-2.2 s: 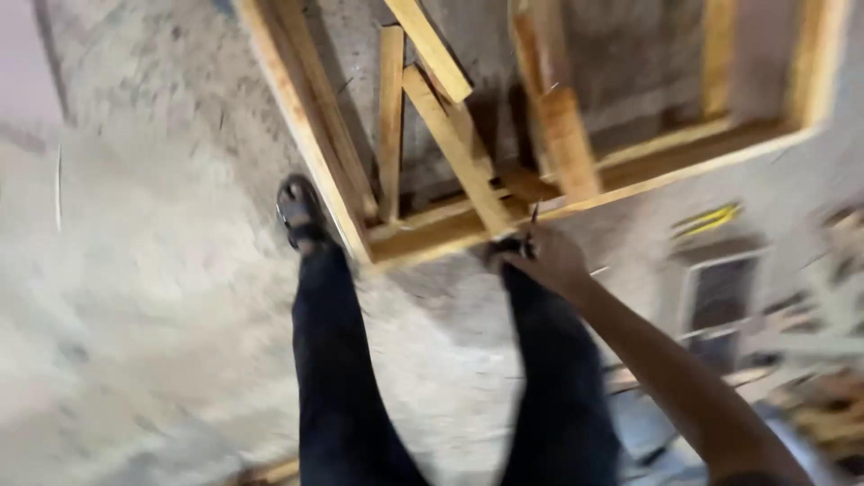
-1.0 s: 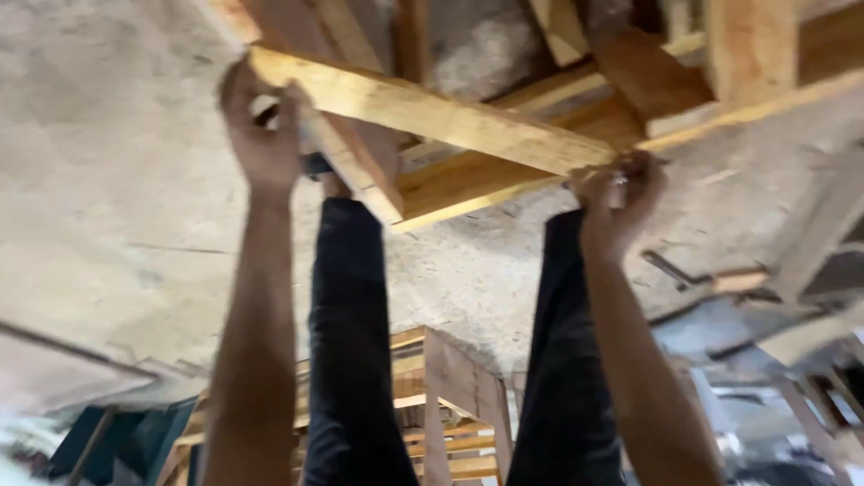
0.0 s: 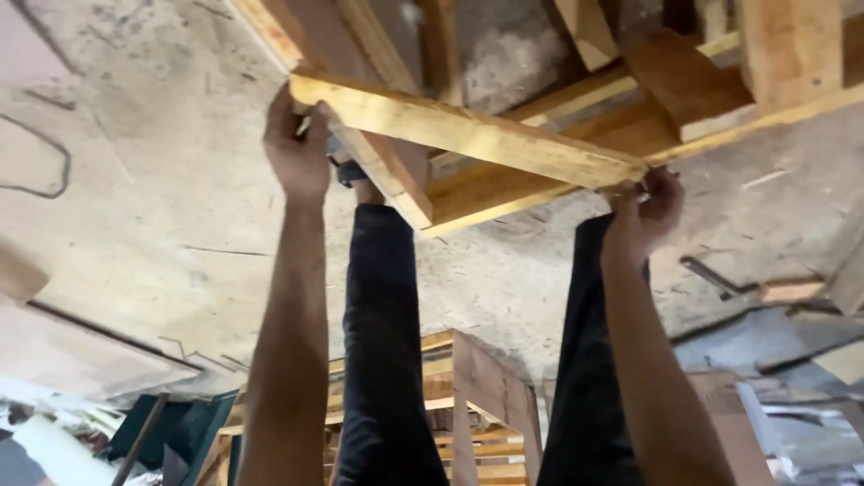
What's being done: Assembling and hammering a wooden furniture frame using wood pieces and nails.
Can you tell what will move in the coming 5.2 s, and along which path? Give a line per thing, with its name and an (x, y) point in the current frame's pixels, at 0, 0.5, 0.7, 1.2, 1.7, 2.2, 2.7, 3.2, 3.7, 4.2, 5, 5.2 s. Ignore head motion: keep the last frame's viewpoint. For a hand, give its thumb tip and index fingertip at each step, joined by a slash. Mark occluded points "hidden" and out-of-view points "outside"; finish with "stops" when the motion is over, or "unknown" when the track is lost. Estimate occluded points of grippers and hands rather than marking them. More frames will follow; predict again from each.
pale rough-sawn wooden slat: (466, 132) (477, 136) (471, 137) (466, 134) (435, 131) (384, 113) (416, 112) (440, 122) (446, 130) (441, 135) (447, 137) (459, 128)
black and silver pen: (651, 192) (669, 184) (662, 187) (681, 180) (380, 46) (492, 34) (612, 21) hidden hidden hidden (576, 225) hidden
left hand: (320, 106)/(294, 78) (335, 119)/(313, 94) (335, 122)/(313, 97) (329, 110)/(290, 86) (267, 51)/(248, 45) (271, 48)/(257, 40) (404, 70)/(386, 48) (562, 130)/(548, 127) (561, 140)/(552, 134) (554, 144)/(541, 138) (537, 134)/(523, 128) (536, 133)/(535, 115)
right hand: (626, 183)/(653, 172) (641, 180)/(668, 167) (643, 180)/(669, 169) (675, 184)/(691, 162) (364, 57)/(371, 74) (359, 79)/(373, 91) (580, 30)/(590, 40) (625, 146)/(645, 144) (637, 111)/(650, 111) (646, 125)/(653, 122) (572, 233)/(574, 219) (582, 233)/(583, 217)

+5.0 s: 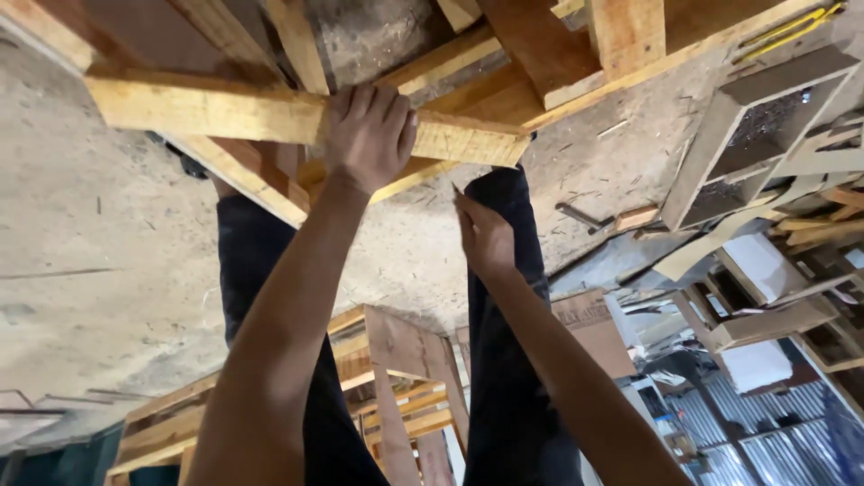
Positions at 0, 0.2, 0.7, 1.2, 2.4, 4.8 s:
pale rough-sawn wooden slat: (308, 119) (322, 105) (357, 118) stops
brownish wooden slat: (297, 43) (297, 43) outside hidden hidden hidden
left hand: (408, 108)/(393, 101) (408, 106)/(404, 85) (85, 160)/(81, 155) outside outside unknown
right hand: (459, 205)/(458, 192) (467, 208)/(467, 191) outside unknown

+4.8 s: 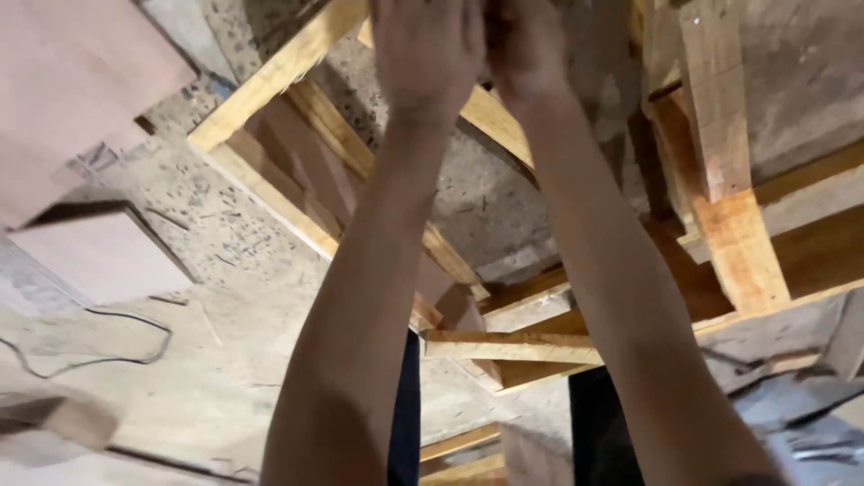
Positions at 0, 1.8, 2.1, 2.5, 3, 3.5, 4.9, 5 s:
brownish wooden slat: hidden (411, 211) (409, 183) (407, 151) (412, 155) (421, 140) (432, 120) (431, 123)
black and silver pen: hidden hidden (435, 243) (434, 264) (453, 230) (491, 163) (548, 168) (556, 153)
right hand: outside/(494, 9) (460, 77)/(437, 67) (434, 231)/(426, 241) (414, 266)/(414, 277) (402, 263)/(396, 256) (468, 165)/(467, 150) (506, 137)/(504, 110) (582, 165)/(586, 136)

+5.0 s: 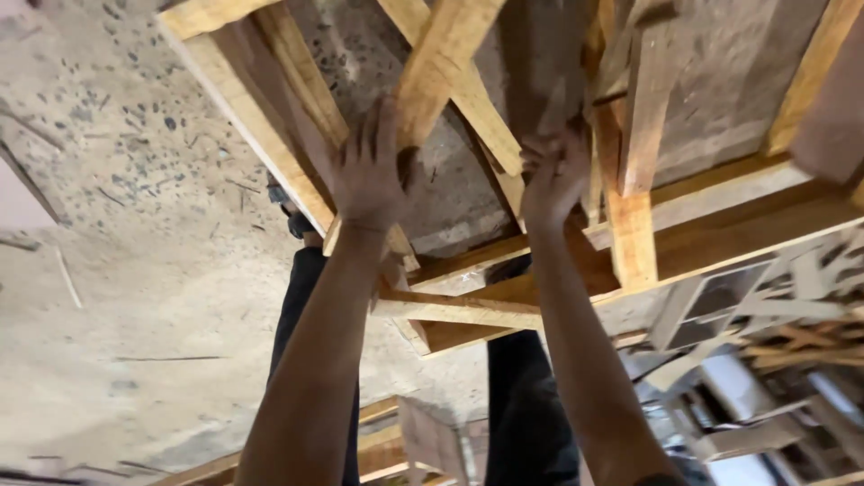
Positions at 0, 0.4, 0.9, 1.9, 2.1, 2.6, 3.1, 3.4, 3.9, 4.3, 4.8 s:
brownish wooden slat: (435, 70) (406, 89) (400, 77) hidden hidden hidden hidden hidden hidden hidden hidden
smooth yellow wooden slat: (468, 92) (468, 104) (478, 120) outside (852, 181) (799, 162) (751, 169) (800, 210) (801, 189) (798, 181) (814, 169)
black and silver pen: (536, 124) (519, 110) hidden hidden hidden outside (847, 121) outside outside outside outside
left hand: (416, 150)/(386, 100) (398, 145)/(365, 97) (398, 160)/(370, 121) (638, 361)/(633, 350) (611, 365)/(606, 353) (706, 300)/(698, 291) (732, 254)/(729, 248) (706, 280)/(686, 278) (706, 255)/(687, 250) (713, 252)/(692, 249) (710, 247)/(689, 245)
right hand: (548, 141)/(554, 117) (476, 149)/(505, 122) (503, 202)/(526, 170) (815, 277)/(792, 267) (754, 236)/(754, 237) outside outside/(856, 137) outside outside outside outside

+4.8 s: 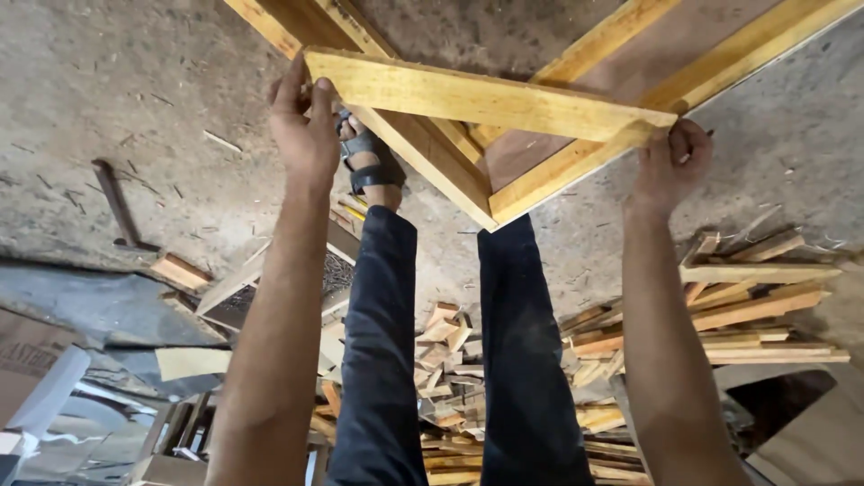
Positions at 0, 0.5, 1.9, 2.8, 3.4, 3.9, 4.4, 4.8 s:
smooth yellow wooden slat: (486, 100) (486, 98) (437, 88) (448, 99) (450, 101) (449, 100) (444, 87) (483, 100)
black and silver pen: (699, 140) (698, 142) hidden (636, 68) (538, 44) (434, 19) (491, 99) (538, 164)
left hand: (322, 80)/(305, 53) (323, 82)/(307, 57) (275, 18)/(231, 22) (582, 109)/(558, 86) (587, 109)/(563, 84) (525, 135)/(545, 101) (519, 130)/(536, 87) (469, 102)/(495, 43)
right hand: (659, 125)/(679, 127) (665, 124)/(698, 116) unknown

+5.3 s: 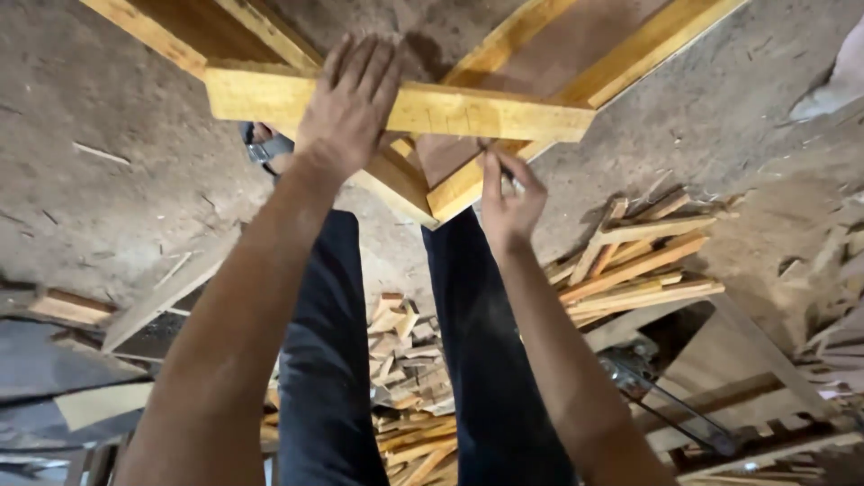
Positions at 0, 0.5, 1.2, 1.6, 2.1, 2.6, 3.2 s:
smooth yellow wooden slat: (402, 107) (402, 96) (408, 105) (503, 111) stops
black and silver pen: (501, 167) (437, 194) (513, 198) (682, 69) outside outside hidden
left hand: (402, 125)/(400, 46) (399, 123)/(394, 37) (417, 126)/(396, 50) outside outside (758, 83)/(730, 57) (695, 34)/(652, 60)
right hand: (486, 158)/(487, 148) (415, 195)/(414, 184) (508, 187)/(504, 176) (668, 78)/(648, 68) outside outside outside

